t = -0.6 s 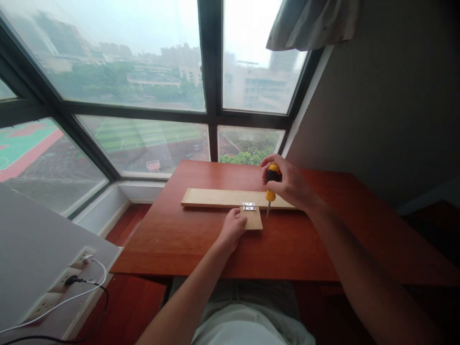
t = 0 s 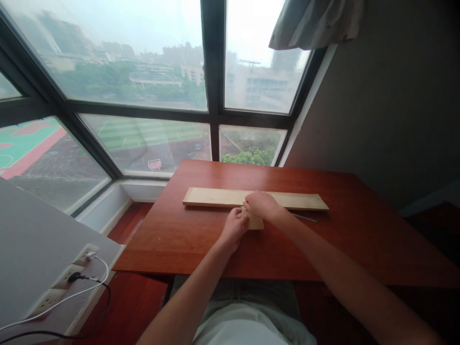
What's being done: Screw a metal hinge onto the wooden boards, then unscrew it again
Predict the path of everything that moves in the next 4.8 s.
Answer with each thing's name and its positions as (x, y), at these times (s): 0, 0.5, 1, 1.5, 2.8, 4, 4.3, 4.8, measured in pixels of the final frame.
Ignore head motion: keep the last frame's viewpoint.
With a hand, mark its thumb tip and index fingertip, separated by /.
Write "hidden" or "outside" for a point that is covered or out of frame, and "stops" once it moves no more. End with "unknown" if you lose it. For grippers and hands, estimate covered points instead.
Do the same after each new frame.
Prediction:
yellow and black screwdriver: (296, 215) (300, 213) (275, 209) (278, 217) (272, 186) (271, 186) (267, 189) (265, 188)
right hand: (245, 203)/(250, 206) (249, 203)/(247, 203) (272, 213)/(269, 214) (278, 221)/(274, 222) (275, 173)/(274, 162) (273, 170)/(272, 166) (268, 177)/(266, 163) (268, 183)/(265, 167)

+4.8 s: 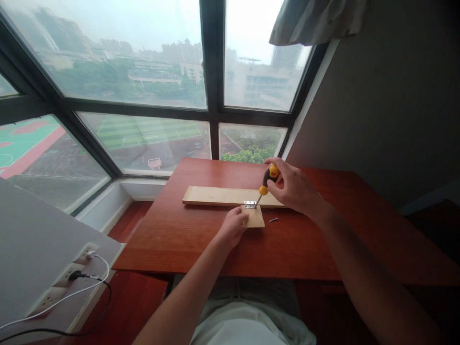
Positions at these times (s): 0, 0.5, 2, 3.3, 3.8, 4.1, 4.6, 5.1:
right hand: (268, 181)/(265, 165) (273, 179)/(268, 161) (266, 180)/(266, 167) (272, 185)/(268, 173) stops

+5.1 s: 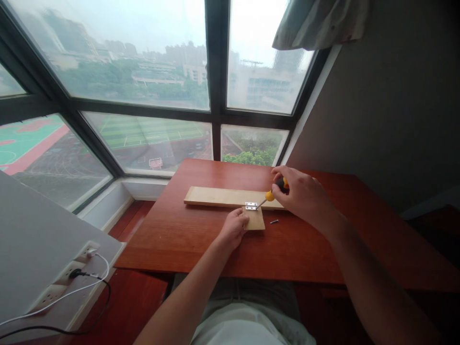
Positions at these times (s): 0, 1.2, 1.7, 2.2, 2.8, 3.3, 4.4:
right hand: (276, 185)/(272, 175) (275, 184)/(269, 169) (272, 183)/(270, 169) (269, 182)/(268, 169) (265, 178)/(268, 170) (271, 183)/(265, 167) (265, 176)/(267, 171)

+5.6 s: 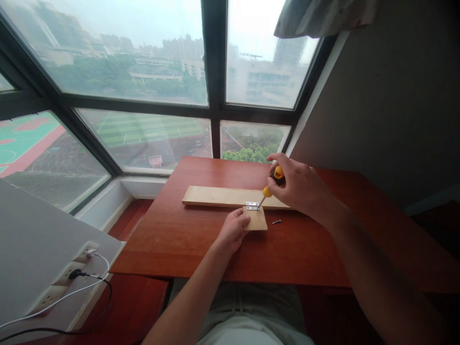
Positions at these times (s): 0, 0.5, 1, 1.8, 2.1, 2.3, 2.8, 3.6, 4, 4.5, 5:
right hand: (271, 179)/(267, 162) (273, 178)/(267, 162) (273, 180)/(268, 165) (268, 177)/(270, 169) (274, 182)/(269, 167) (268, 177)/(272, 170) (268, 180)/(270, 168) stops

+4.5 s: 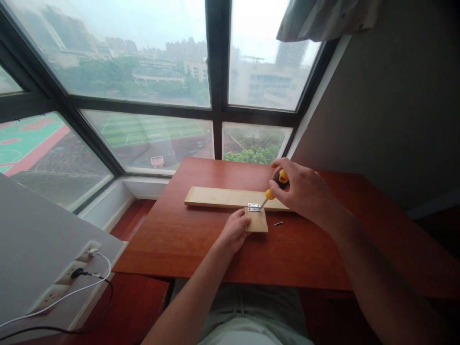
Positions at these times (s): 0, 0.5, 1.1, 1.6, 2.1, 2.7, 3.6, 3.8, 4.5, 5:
right hand: (274, 182)/(272, 169) (267, 180)/(271, 173) (271, 178)/(271, 167) (272, 181)/(272, 167) (276, 180)/(274, 169) (276, 179)/(274, 168) (277, 178)/(276, 164) (278, 174)/(276, 167) (282, 179)/(277, 159) (281, 179)/(277, 158)

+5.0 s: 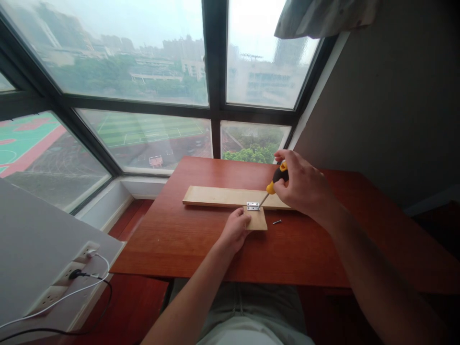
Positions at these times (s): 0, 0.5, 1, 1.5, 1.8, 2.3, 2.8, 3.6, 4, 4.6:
yellow and black screwdriver: (273, 185) (274, 185) (272, 185) (273, 184) (273, 184) (273, 184) (273, 184) (280, 182) (296, 212) hidden
right hand: (279, 178)/(275, 156) (283, 180)/(274, 161) (278, 177)/(275, 159) (278, 176)/(274, 159) (275, 172)/(275, 160) (275, 172)/(274, 161) (278, 174)/(274, 158) (289, 176)/(278, 152) (265, 178)/(263, 181) (258, 203)/(263, 206)

